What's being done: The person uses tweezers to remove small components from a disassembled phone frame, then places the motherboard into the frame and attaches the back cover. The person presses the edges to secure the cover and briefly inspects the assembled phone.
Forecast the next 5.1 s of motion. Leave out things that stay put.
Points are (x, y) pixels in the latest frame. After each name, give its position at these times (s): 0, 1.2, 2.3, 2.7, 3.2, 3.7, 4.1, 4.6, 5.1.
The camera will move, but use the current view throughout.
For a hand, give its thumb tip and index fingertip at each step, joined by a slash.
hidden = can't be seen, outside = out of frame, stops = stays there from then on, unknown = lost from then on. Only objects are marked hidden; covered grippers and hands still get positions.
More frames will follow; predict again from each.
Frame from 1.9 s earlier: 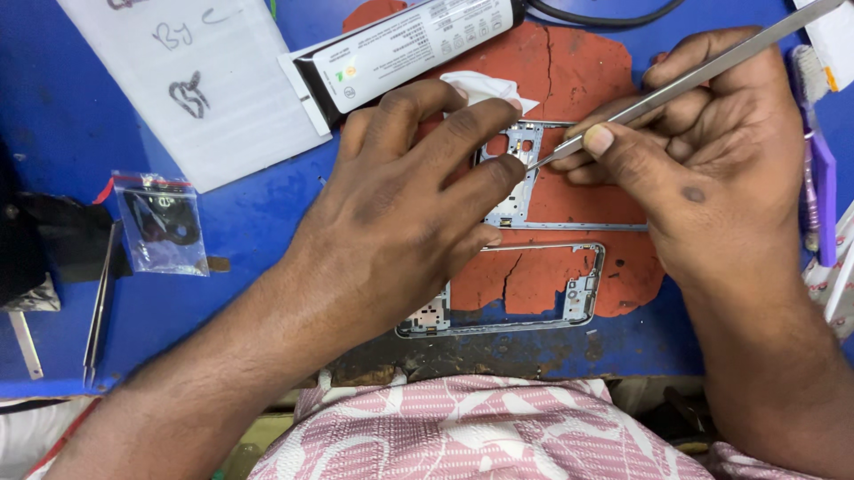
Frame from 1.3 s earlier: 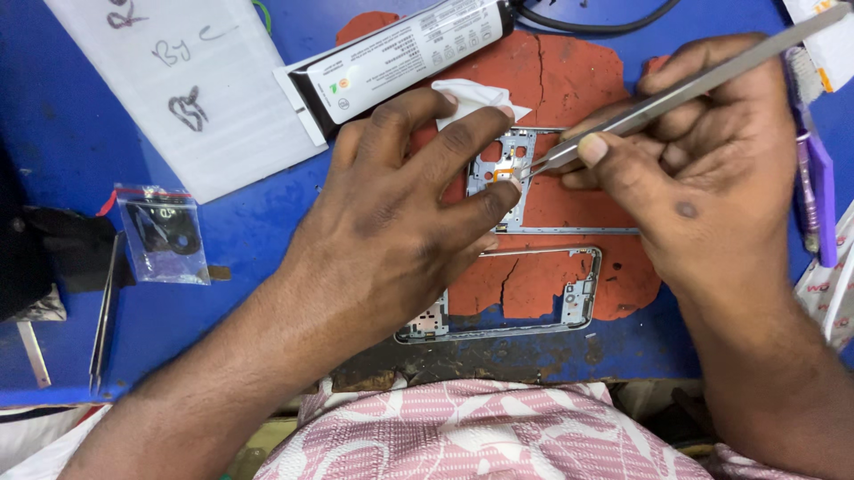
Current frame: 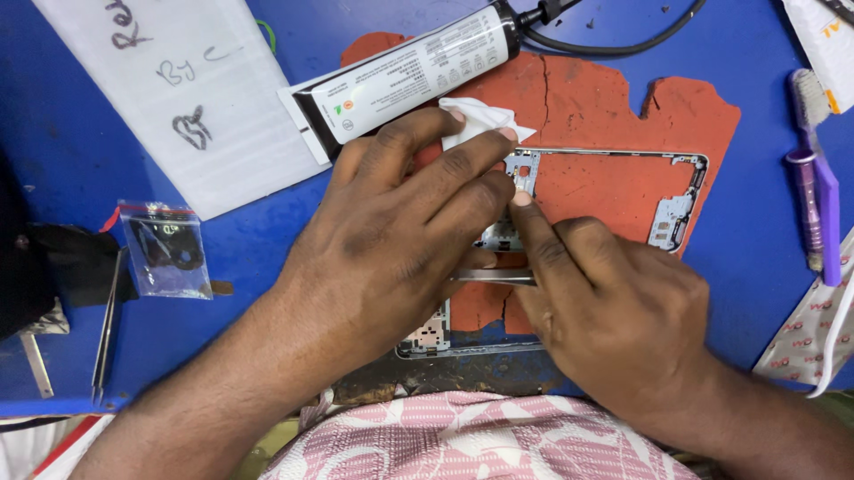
metal tweezers: (500, 276) (494, 283) (487, 300) (506, 296) (517, 269) (521, 271) (521, 270) (556, 272) (698, 205)
left hand: (484, 270)/(504, 179) (493, 269)/(494, 184) (477, 256)/(495, 195) (473, 259)/(476, 236) (472, 260)/(496, 218) (463, 257)/(466, 226) (472, 260)/(478, 218) (458, 260)/(472, 233) (466, 251)/(490, 221)
right hand: (532, 272)/(522, 198) (510, 281)/(512, 196) (530, 249)/(507, 218) (525, 265)/(509, 222) (544, 248)/(524, 200) (549, 241)/(536, 197) (549, 239)/(536, 195) (576, 252)/(542, 195) (668, 182)/(646, 188)

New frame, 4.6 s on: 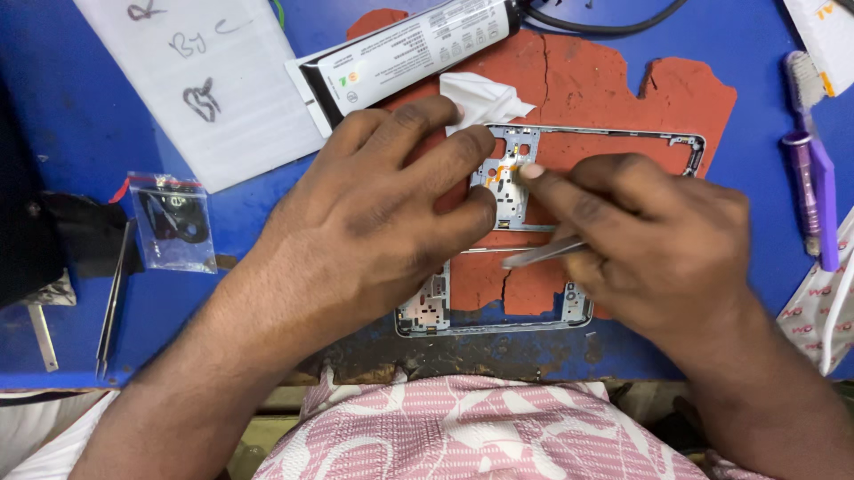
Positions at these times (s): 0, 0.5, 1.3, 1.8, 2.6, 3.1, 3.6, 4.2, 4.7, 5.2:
metal tweezers: (550, 252) (683, 183) (680, 176) (675, 179) (671, 187) (666, 200) (667, 196) (668, 201) (679, 197) (676, 205)
left hand: (455, 238)/(469, 210) (463, 229)/(487, 198) (473, 222)/(503, 182) (473, 220)/(506, 179) (468, 224)/(500, 184) (472, 227)/(497, 184) (480, 224)/(502, 182) (466, 225)/(510, 184) (460, 240)/(505, 185) (477, 221)/(495, 177)
right hand: (570, 234)/(538, 175) (660, 159)/(638, 167) (581, 164)/(612, 158) (581, 165)/(612, 168) (574, 177)/(610, 175) (572, 181)/(611, 184) (564, 175)/(609, 177) (560, 179)/(604, 180) (566, 174)/(619, 178) (565, 175)/(612, 182)

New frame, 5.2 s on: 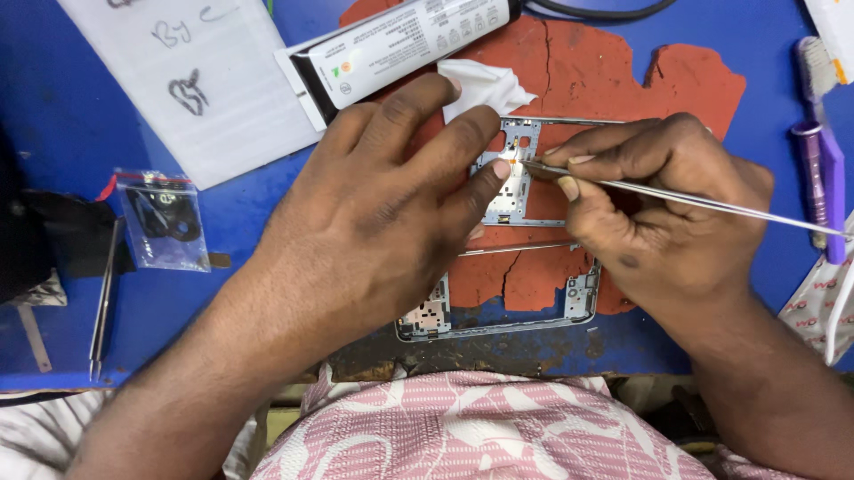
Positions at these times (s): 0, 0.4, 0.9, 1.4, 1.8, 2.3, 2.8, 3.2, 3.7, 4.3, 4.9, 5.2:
metal tweezers: (683, 199) (688, 205) outside (744, 171) (700, 190) (700, 190) (700, 190) (700, 190) (723, 158) (644, 312) (547, 347) (539, 355)
phone frame with copper-coloured plate: (499, 292) (499, 292) (499, 292) (499, 292) (499, 292) (469, 274) (470, 282) (485, 291) (473, 281) (464, 291) (462, 283) (464, 281)
left hand: (471, 217)/(490, 171) (453, 240)/(489, 186) (443, 199)/(487, 177) (239, 142)/(323, 122) (240, 279)/(252, 282) (434, 358)/(382, 224) (434, 326)/(385, 209) (417, 286)/(428, 273) (413, 305)/(416, 260) (442, 334)/(434, 236) (445, 332)/(441, 232) (446, 330)/(444, 229)
right hand: (564, 167)/(614, 174) (563, 169)/(612, 176) outside (737, 221)/(778, 198) (553, 316)/(575, 296) (508, 314)/(507, 308) (505, 310)/(504, 300) (731, 227)/(753, 201) (742, 211)/(755, 182) (694, 279)/(694, 248) (502, 254)/(530, 250) (501, 259)/(525, 258)

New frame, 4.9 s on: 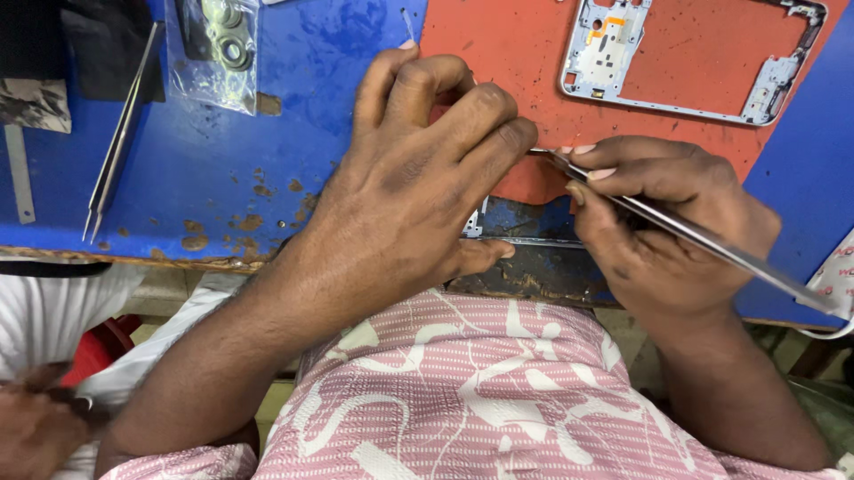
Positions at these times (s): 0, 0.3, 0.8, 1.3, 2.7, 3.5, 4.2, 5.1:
metal tweezers: (694, 235) (680, 246) (652, 261) (723, 204) outside outside outside outside
phone frame with copper-coloured plate: (540, 199) (540, 198) (540, 198) (544, 197) (567, 254) stops
left hand: (495, 264)/(528, 136) (495, 263)/(529, 134) (492, 263)/(523, 136) (494, 265)/(522, 134) (707, 12)/outside outside (729, 4)/outside (729, 5)/outside
right hand: (580, 178)/(621, 169) (577, 184)/(613, 178) (567, 182)/(587, 183) (609, 177)/(645, 164) (796, 16)/outside (822, 43)/outside (801, 43)/(852, 53) (815, 34)/outside

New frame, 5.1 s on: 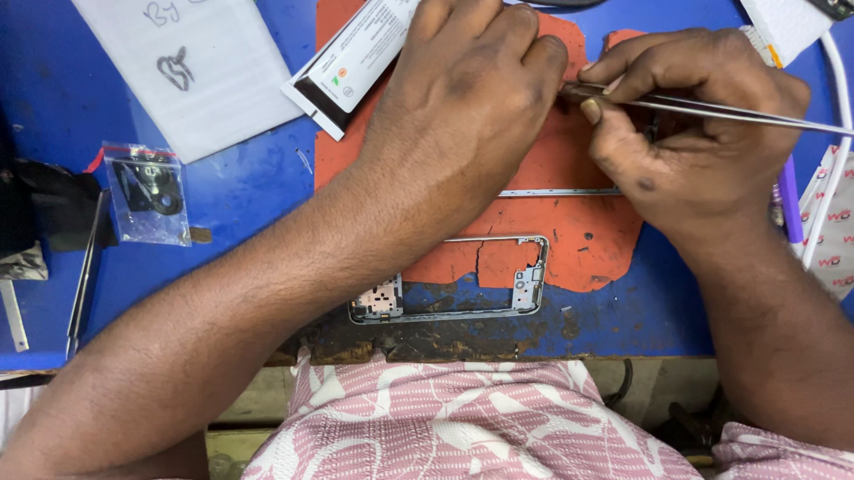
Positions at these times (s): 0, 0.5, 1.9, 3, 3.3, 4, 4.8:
metal tweezers: (707, 111) (705, 122) (670, 138) (733, 54) (677, 68) (591, 88) (628, 218)
phone frame with orange flex cable: (558, 144) (558, 144) (558, 144) (558, 144) (558, 144) (535, 136) (542, 169)
phone frame with copper-coloured plate: (450, 280) (450, 280) (450, 280) (450, 280) (450, 280) (425, 270) (361, 198)
white and black glue tube: (358, 56) (358, 56) (358, 28) (358, 46) stops
left hand: (522, 90)/(529, 78) (521, 88)/(527, 77) (486, 88)/(496, 76) (472, 72)/(494, 64) (290, 79)/(304, 94) (384, 325)/(361, 226) (393, 159)/(430, 87)
right hand: (601, 94)/(629, 94) (603, 99)/(618, 101) (578, 101)/(588, 104) (588, 106)/(602, 87) (577, 111)/(582, 93) (598, 105)/(585, 79) (595, 194)/(605, 186)

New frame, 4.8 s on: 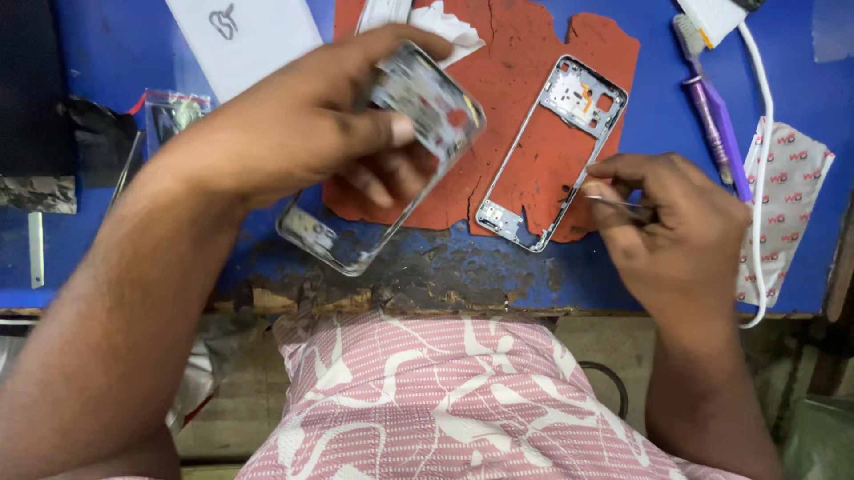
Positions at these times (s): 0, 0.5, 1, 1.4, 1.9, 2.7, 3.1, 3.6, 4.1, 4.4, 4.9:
metal tweezers: (627, 207) (716, 209) (602, 58) (603, 78) (603, 84) (578, 25) (567, 20) (562, 23) (575, 78) (567, 101) (558, 94)
phone frame with orange flex cable: (552, 153) (539, 168) stops
phone frame with copper-coloured plate: (380, 163) (397, 156) (412, 158) (439, 158) (430, 162) (423, 153) (422, 155) stops
left hand: (414, 128)/(455, 62) (409, 192)/(395, 96) (419, 215)/(425, 102) (434, 195)/(422, 190) (440, 208)/(421, 201) (418, 195)/(410, 180) (419, 194)/(411, 181) (421, 200)/(412, 176) (428, 227)/(410, 156) (432, 221)/(408, 152) (433, 221)/(411, 155)
right hand: (598, 183)/(608, 176) (734, 170)/(689, 188) (555, 80)/(587, 62) (549, 87)/(591, 67) (541, 97)/(583, 66) (519, 64)/(539, 35) (512, 61)/(535, 33) (507, 65)/(537, 29) (515, 96)/(538, 77) (503, 112)/(533, 95) (502, 107)/(528, 88)

